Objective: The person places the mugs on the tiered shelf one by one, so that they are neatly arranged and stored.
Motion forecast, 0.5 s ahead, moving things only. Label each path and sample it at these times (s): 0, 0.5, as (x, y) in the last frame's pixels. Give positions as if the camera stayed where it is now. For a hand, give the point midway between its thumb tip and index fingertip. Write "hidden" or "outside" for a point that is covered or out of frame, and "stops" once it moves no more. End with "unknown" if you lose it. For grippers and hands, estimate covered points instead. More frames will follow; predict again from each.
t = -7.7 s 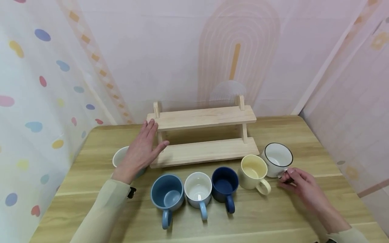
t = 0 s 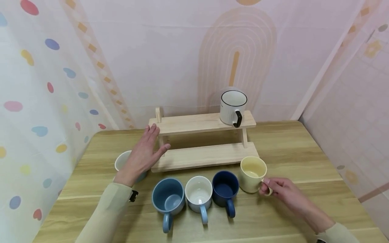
pale yellow mug: (252, 174) (257, 157)
right hand: (253, 185) (256, 171)

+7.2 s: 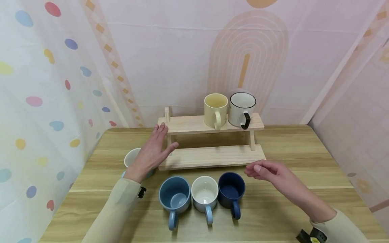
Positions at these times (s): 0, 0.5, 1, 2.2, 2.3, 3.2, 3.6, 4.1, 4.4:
navy blue mug: (231, 190) (231, 190) (231, 190) (231, 190) (231, 189) (234, 179) (236, 165) (232, 152) (225, 146)
right hand: (240, 167) (241, 191) (233, 201) (225, 205) (227, 203) (234, 191) (236, 179) (232, 168) (225, 162)

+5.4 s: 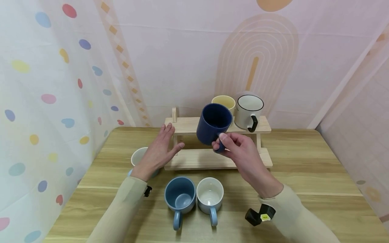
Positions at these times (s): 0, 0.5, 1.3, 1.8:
navy blue mug: (214, 124) (209, 113) (198, 107) (196, 109)
right hand: (209, 138) (202, 125) (188, 116) (185, 117)

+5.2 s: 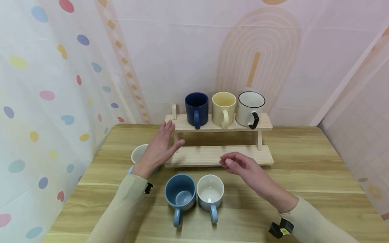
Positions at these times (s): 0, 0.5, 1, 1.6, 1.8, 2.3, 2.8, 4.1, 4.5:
light blue mug with white interior: (210, 193) (210, 193) (210, 193) (210, 193) (210, 193) (210, 193) (210, 189) (221, 170) (227, 161)
right hand: (214, 159) (219, 179) (218, 198) (208, 210) (206, 209) (201, 211) (207, 206) (218, 183) (223, 175)

